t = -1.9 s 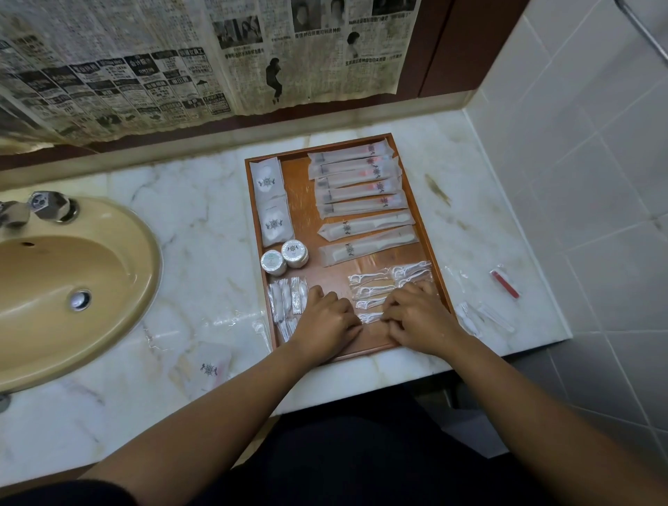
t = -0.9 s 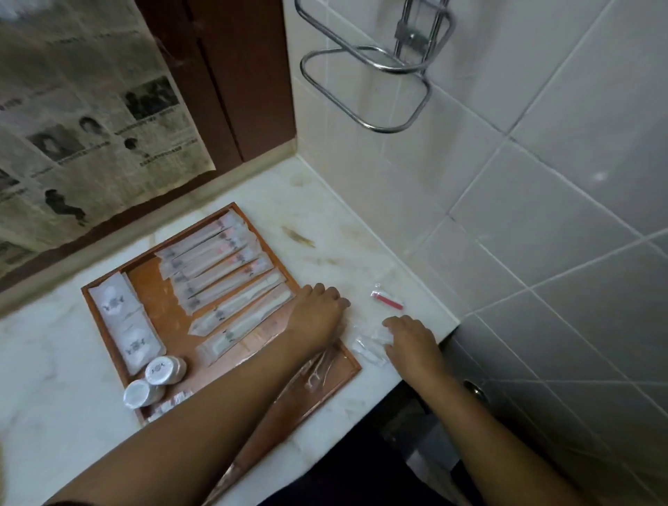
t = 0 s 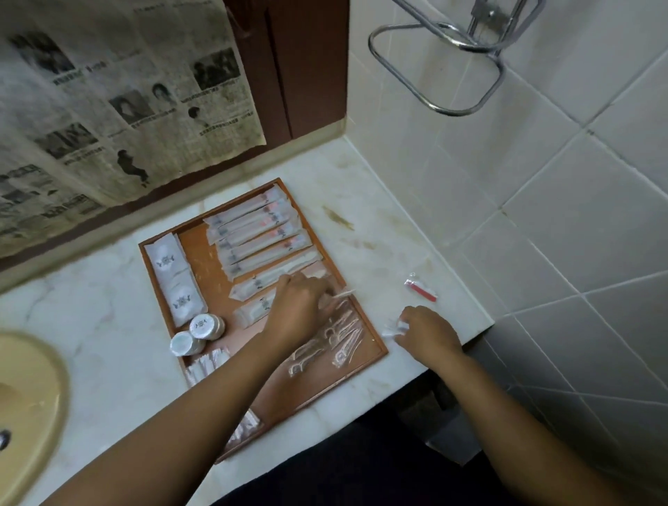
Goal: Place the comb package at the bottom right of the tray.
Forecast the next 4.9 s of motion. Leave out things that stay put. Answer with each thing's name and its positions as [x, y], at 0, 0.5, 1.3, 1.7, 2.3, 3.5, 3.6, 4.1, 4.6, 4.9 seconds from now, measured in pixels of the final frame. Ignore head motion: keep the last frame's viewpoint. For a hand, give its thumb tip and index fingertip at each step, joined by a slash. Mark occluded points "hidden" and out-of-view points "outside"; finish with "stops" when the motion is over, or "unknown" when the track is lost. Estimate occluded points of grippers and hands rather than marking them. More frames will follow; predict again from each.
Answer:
floss pick in clear wrapper: [340, 296] [176, 388] [167, 433] [168, 433] [175, 433] [175, 430] [175, 434] [181, 434] [186, 429] [178, 421]
clear packet of cotton swabs: [395, 330] [272, 339] [226, 358] [218, 361] [255, 370] [237, 404] [243, 400] [256, 402] stops
left hand: [338, 301]/[331, 299] [182, 392]/[171, 389] [167, 416]/[158, 423] [171, 412]/[158, 417] [187, 408]/[176, 410] [181, 408]/[171, 412] [179, 411]/[170, 415] [194, 409]/[184, 413] [200, 428]/[190, 430] [141, 485]/[111, 470]
right hand: [395, 335]/[401, 326] [272, 361]/[289, 350] [210, 376]/[225, 373] [193, 370]/[220, 374] [250, 368]/[242, 366] [235, 400]/[232, 394] [243, 393]/[240, 386] [259, 391]/[252, 394] [194, 410]/[197, 409] [177, 403]/[179, 404]

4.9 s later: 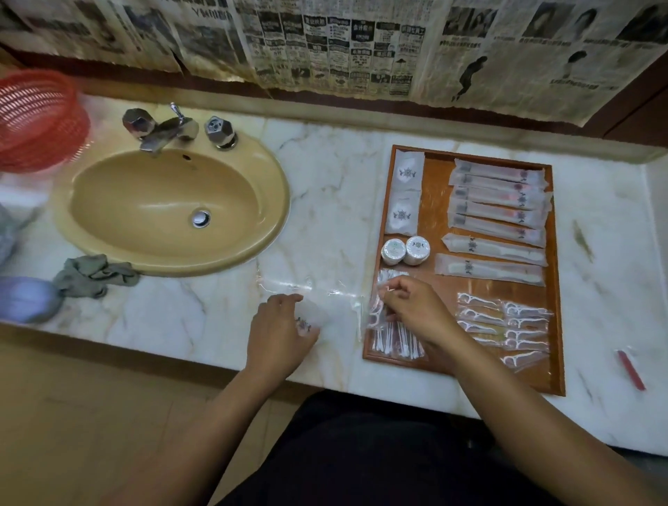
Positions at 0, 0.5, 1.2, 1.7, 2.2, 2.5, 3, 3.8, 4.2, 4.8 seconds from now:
square white sachet with logo: [307, 321] [304, 322] [301, 303] [367, 274] [424, 253] [419, 214] [413, 199] [408, 218] [405, 213] [412, 210]
floss pick in clear wrapper: [377, 307] [358, 318] [401, 309] [435, 302] [470, 298] [481, 272] [483, 250] [473, 252] [470, 258] [464, 258]
left hand: [316, 327]/[298, 299] [315, 331]/[289, 303] [317, 311]/[289, 283] [381, 286]/[353, 251] [437, 263]/[407, 229] [430, 223]/[405, 199] [427, 191]/[395, 192] [397, 220]/[416, 205] [391, 207]/[422, 206] [406, 215]/[417, 190]
right hand: [380, 292]/[379, 294] [353, 313]/[364, 300] [357, 310]/[361, 311] [429, 292]/[433, 289] [464, 285]/[466, 283] [477, 257]/[479, 255] [480, 238]/[481, 234] [468, 239]/[470, 236] [466, 245]/[467, 243] [458, 245]/[460, 244]

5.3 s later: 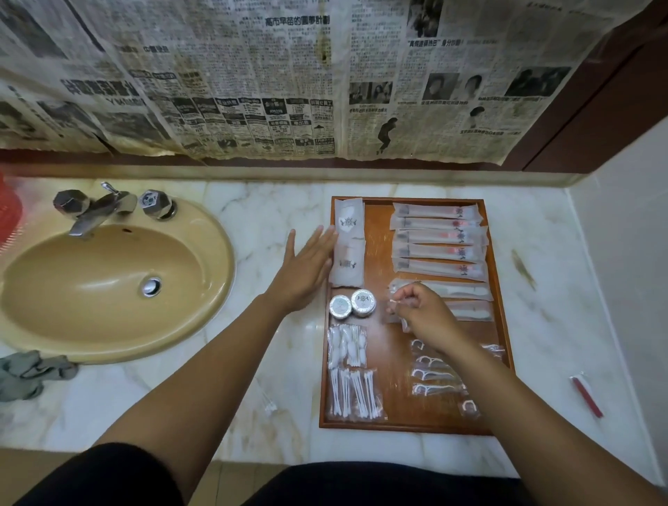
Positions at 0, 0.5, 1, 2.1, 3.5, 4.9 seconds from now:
floss pick in clear wrapper: [401, 316] [304, 364] [301, 379] [435, 379] [440, 383] [470, 401]
clear packet of cotton swabs: [267, 401] [263, 401] [259, 402] [342, 381] [383, 386] [399, 388]
left hand: [326, 257]/[334, 230] [263, 382]/[234, 392] [250, 416]/[250, 422] [341, 376]/[330, 404] [387, 387]/[364, 411] [397, 412]/[398, 404]
right hand: [393, 304]/[394, 300] [306, 357]/[292, 357] [299, 382]/[297, 384] [427, 363]/[411, 360] [430, 364]/[413, 361] [456, 380]/[452, 373]

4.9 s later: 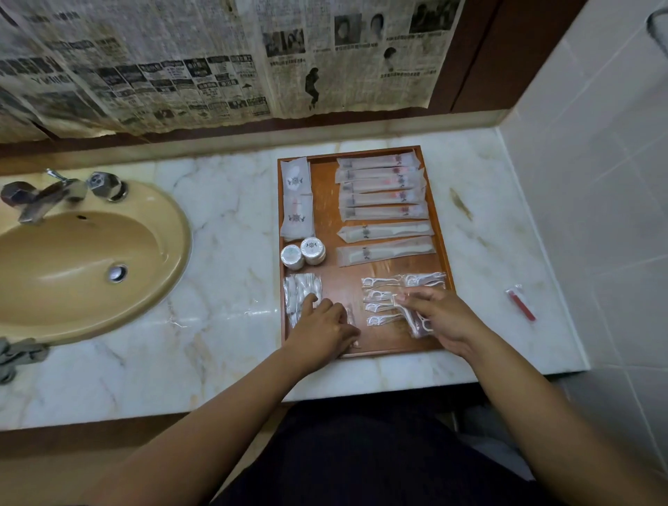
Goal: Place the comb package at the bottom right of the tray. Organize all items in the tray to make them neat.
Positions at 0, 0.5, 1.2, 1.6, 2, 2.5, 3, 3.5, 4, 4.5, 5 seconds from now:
small clear packet with red stick: [521, 304] [521, 304] [521, 304] [521, 304] [521, 304] [521, 304] [521, 304] [521, 304] [522, 303] [509, 305] [423, 263]
floss pick in clear wrapper: [409, 315] [380, 327] [401, 314] [405, 331] [392, 327] [391, 329] [388, 333] [396, 335] stops
left hand: [352, 340]/[353, 335] [349, 344]/[352, 337] [350, 347]/[353, 339] [351, 344]/[351, 338] [353, 342]/[352, 337] [372, 332]/[371, 328] [371, 341]/[370, 336] [399, 308]/[398, 301] [457, 268]/[451, 234] [459, 268]/[450, 235] [353, 285]/[353, 264]
right hand: [395, 299]/[394, 295] [377, 329]/[381, 328] [398, 317]/[400, 309] [407, 330]/[399, 314] [396, 328]/[392, 319] [395, 327]/[399, 324] [395, 337]/[394, 331] [436, 316]/[435, 316] [516, 314]/[531, 299] [515, 319]/[522, 303] [416, 268]/[418, 262]

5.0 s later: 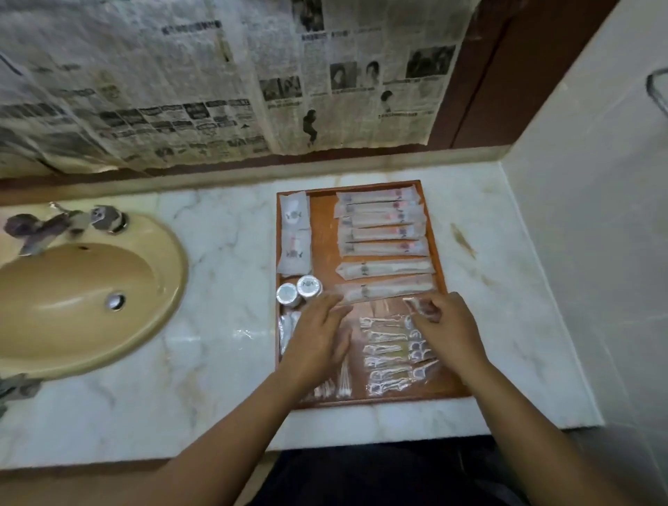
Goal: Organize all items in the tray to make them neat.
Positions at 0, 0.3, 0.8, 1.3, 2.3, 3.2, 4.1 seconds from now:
small clear packet with red stick: [420, 307] [358, 311] [329, 325] [325, 328] hidden [333, 326] [333, 326]
left hand: [347, 329]/[348, 307] [266, 333]/[263, 317] [277, 344]/[275, 326] [277, 345]/[274, 326] [282, 342]/[281, 321] [285, 337]/[282, 317] [300, 366]/[299, 340]
right hand: [413, 312]/[414, 306] [355, 319]/[357, 316] [329, 329]/[333, 326] [320, 330]/[329, 311] [294, 338]/[306, 318] [340, 329]/[341, 339] [305, 370]/[319, 327]

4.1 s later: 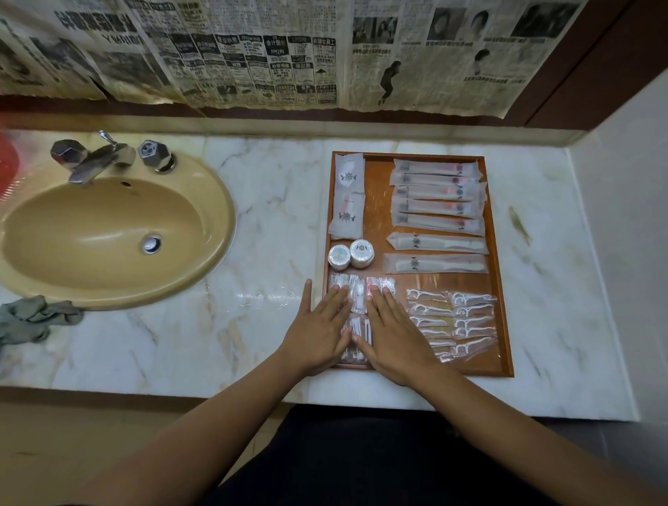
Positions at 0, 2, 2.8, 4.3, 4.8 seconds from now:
left hand: [349, 327]/[346, 302] [422, 256]/[426, 248] [437, 340]/[432, 340] [428, 354]/[423, 348] [432, 342]/[420, 339]
right hand: [355, 332]/[370, 292] [462, 262]/[457, 247] [478, 362]/[477, 357] [483, 362]/[478, 353] [481, 351]/[476, 337]

